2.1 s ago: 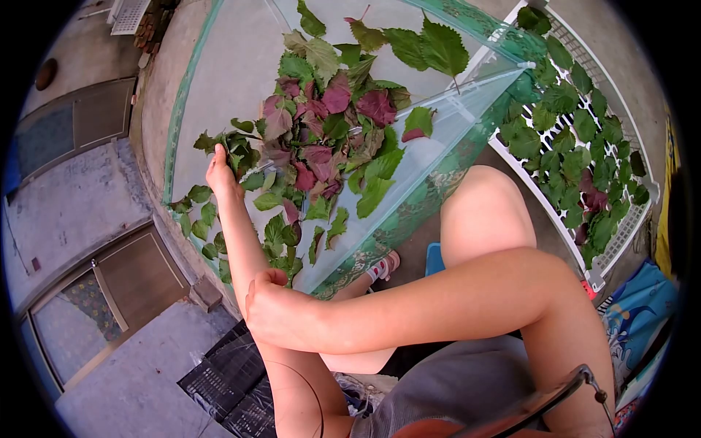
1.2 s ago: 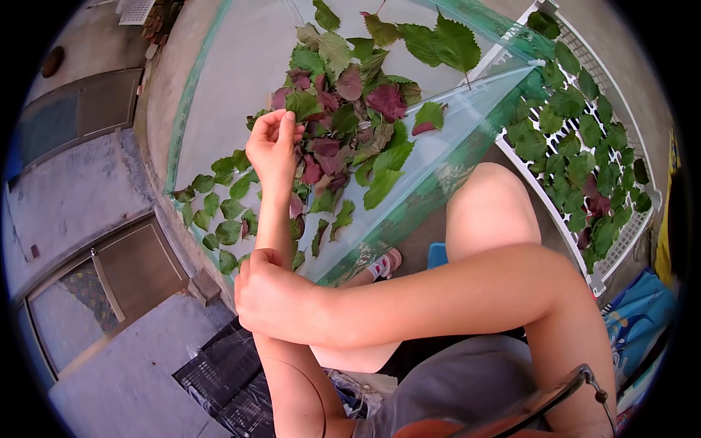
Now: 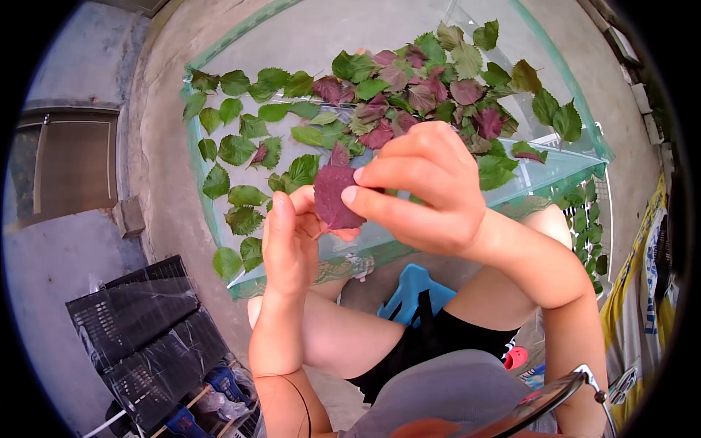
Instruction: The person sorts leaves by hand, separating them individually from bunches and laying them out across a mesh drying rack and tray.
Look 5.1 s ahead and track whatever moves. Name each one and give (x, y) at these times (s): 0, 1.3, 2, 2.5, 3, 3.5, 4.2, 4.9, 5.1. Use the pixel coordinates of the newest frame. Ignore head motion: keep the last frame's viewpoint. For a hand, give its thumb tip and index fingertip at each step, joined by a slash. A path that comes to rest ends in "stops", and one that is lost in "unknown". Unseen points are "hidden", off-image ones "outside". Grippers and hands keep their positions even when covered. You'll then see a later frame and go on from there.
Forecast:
purple and green leaf: (336, 197) (368, 206) (369, 220) (368, 213) (343, 236) (339, 247) (346, 227) (359, 224) (366, 223)
left hand: (303, 193)/(336, 191) (354, 220)/(348, 218) (343, 220)/(345, 217) (348, 229)/(342, 217) (335, 264)/(346, 274) (335, 272)/(345, 287) (321, 216)/(325, 209) (342, 219)/(338, 208) (352, 222)/(346, 208)
right hand: (371, 200)/(370, 185) (377, 194)/(367, 165) (371, 207)/(360, 171) (369, 204)/(359, 167) (402, 260)/(389, 272) (396, 281)/(385, 291) (375, 221)/(360, 161) (370, 247)/(342, 172) (367, 244)/(343, 174)

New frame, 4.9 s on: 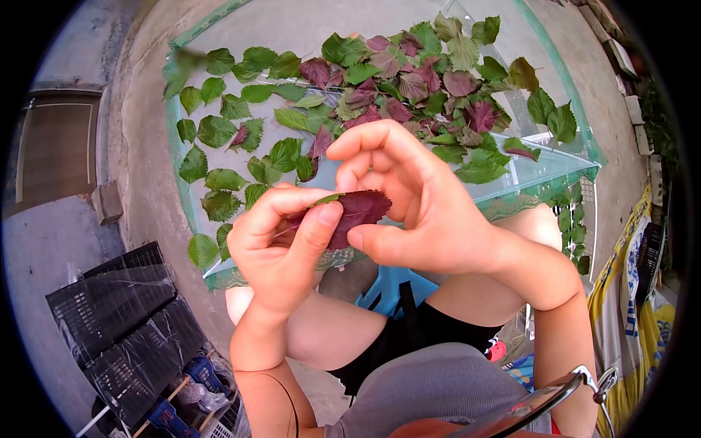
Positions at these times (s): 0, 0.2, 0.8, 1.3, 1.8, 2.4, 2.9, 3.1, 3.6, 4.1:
purple and green leaf: (350, 215) (358, 213) (334, 189) (330, 172) (326, 178) (319, 186) (322, 183) (329, 173) (350, 195) (363, 202)
left hand: (332, 208)/(327, 195) (343, 211)/(336, 196) (323, 213)/(287, 146) (322, 209)/(296, 140) (326, 213)/(299, 142) (328, 213)/(307, 145) (323, 215)/(307, 147) (320, 214)/(293, 157) (334, 225)/(316, 197) (333, 220)/(323, 204)
right hand: (362, 240)/(334, 155) (358, 236)/(335, 157) (352, 212)/(349, 191) (355, 189)/(346, 188) (353, 195)/(344, 193) (347, 202)/(342, 198) (347, 195)/(338, 188) (359, 189)/(341, 137) (356, 213)/(349, 199) (356, 219)/(354, 208)

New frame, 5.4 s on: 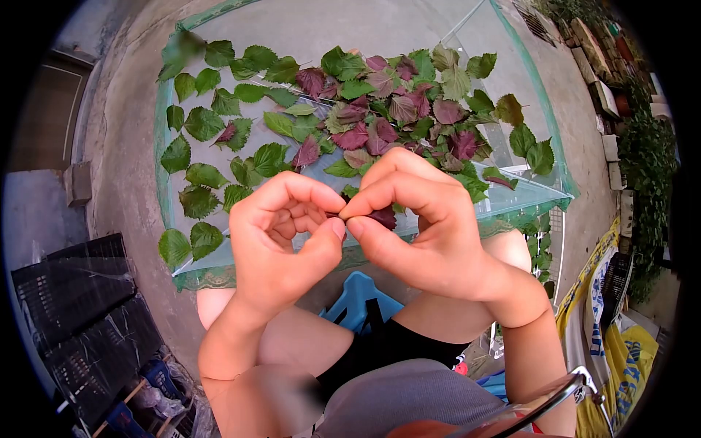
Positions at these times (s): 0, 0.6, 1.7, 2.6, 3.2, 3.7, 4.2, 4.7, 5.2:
purple and green leaf: (372, 216) (373, 217) (311, 159) hidden hidden hidden hidden hidden hidden
large bunch of green and purple leaves: hidden hidden (433, 101) (425, 103) (406, 69) (406, 67) (368, 70) hidden hidden
small bunch of green and purple leaves: hidden hidden hidden hidden hidden hidden (379, 114) (376, 113) (350, 81)
left hand: (340, 223)/(333, 205) (339, 225)/(332, 205) (301, 162)/(296, 154) (422, 122)/(423, 90) (384, 37)/(384, 49) (375, 27)/(385, 41) (355, 47)/(349, 51) (374, 129)/(369, 91) (356, 64)/(352, 65)
right hand: (360, 225)/(358, 217) (361, 226)/(359, 219) (334, 281)/(334, 248) (432, 270)/(425, 253) (412, 267)/(405, 247) (388, 258)/(376, 243) (393, 254)/(383, 236) (390, 246)/(384, 235) (384, 248)/(376, 226)

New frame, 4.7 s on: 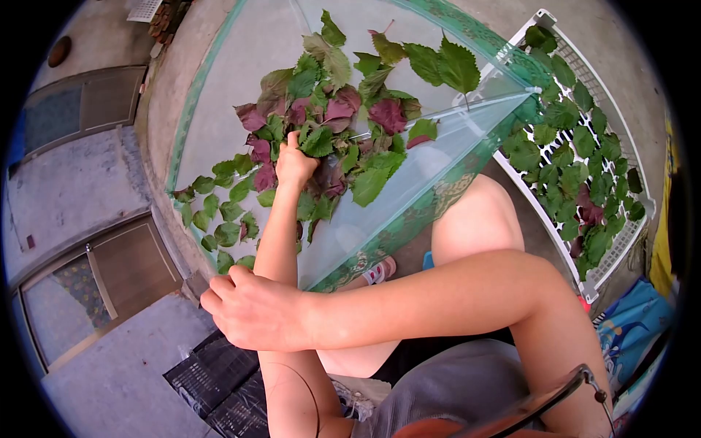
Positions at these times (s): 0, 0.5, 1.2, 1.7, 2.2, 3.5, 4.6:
small bunch of green and purple leaves: (309, 146) (261, 155) (241, 162) (264, 154) hidden hidden hidden
dull purple leaf: hidden hidden (306, 156) (304, 160) (265, 151) hidden hidden
left hand: (318, 158)/(294, 132) (250, 145)/(254, 142) (247, 161)/(239, 161) (306, 168)/(296, 160) (272, 160)/(271, 163) (339, 130)/(328, 116) (280, 121)/(284, 124)
right hand: (245, 315)/(246, 309) (248, 315)/(246, 303) (245, 314)/(244, 302) (252, 312)/(251, 302) (252, 312)/(250, 302) (258, 307)/(261, 301) unknown

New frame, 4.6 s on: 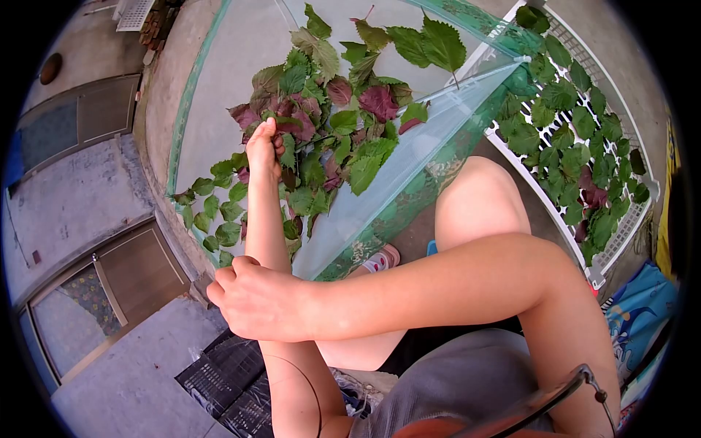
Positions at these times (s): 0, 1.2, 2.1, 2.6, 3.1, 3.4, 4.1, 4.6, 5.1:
broad green leaf: (285, 124) (226, 233) (219, 247) hidden hidden hidden hidden hidden hidden
bunch of mostly purple leaves: hidden (280, 115) (280, 115) (280, 115) (280, 115) (290, 114) (239, 114) (263, 116) hidden
left hand: (271, 118)/(276, 121) (213, 250)/(214, 234) (227, 258)/(232, 251) (258, 231)/(259, 224) (282, 128)/(249, 122) (299, 123)/(281, 116) (236, 109)/(243, 111) (286, 124)/(262, 121) (267, 127)/(271, 133)

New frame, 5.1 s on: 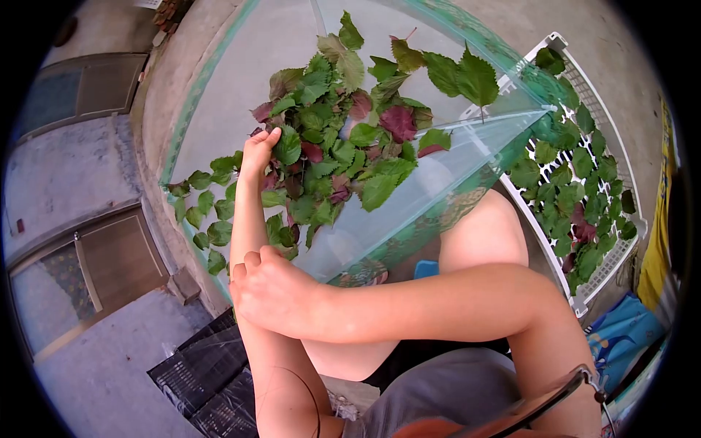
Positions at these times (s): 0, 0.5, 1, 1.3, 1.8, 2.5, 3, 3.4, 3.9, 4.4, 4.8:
pointed green leaf: (287, 145) (262, 139) (252, 176) (231, 221) (205, 344) (201, 187) (209, 120) (211, 124) (231, 141) (235, 142) (227, 129)
left hand: (279, 130)/(281, 136) (252, 134)/(242, 126) (251, 182)/(233, 155) (226, 227)/(215, 215) (200, 348)/(195, 342) (193, 191)/(191, 186) (200, 125)/(194, 127) (205, 126)/(200, 127) (238, 133)/(232, 130) (245, 142)/(230, 134) (226, 132)/(221, 128)
right hand: (261, 294)/(259, 283) (263, 294)/(261, 284) (247, 314)/(243, 306) (241, 341)/(241, 334) (266, 353)/(262, 344) (309, 373)/(303, 367) (339, 279)/(338, 281) (367, 290)/(371, 299) (382, 319)/(388, 323) (328, 256)/(331, 269) (329, 260)/(331, 270)

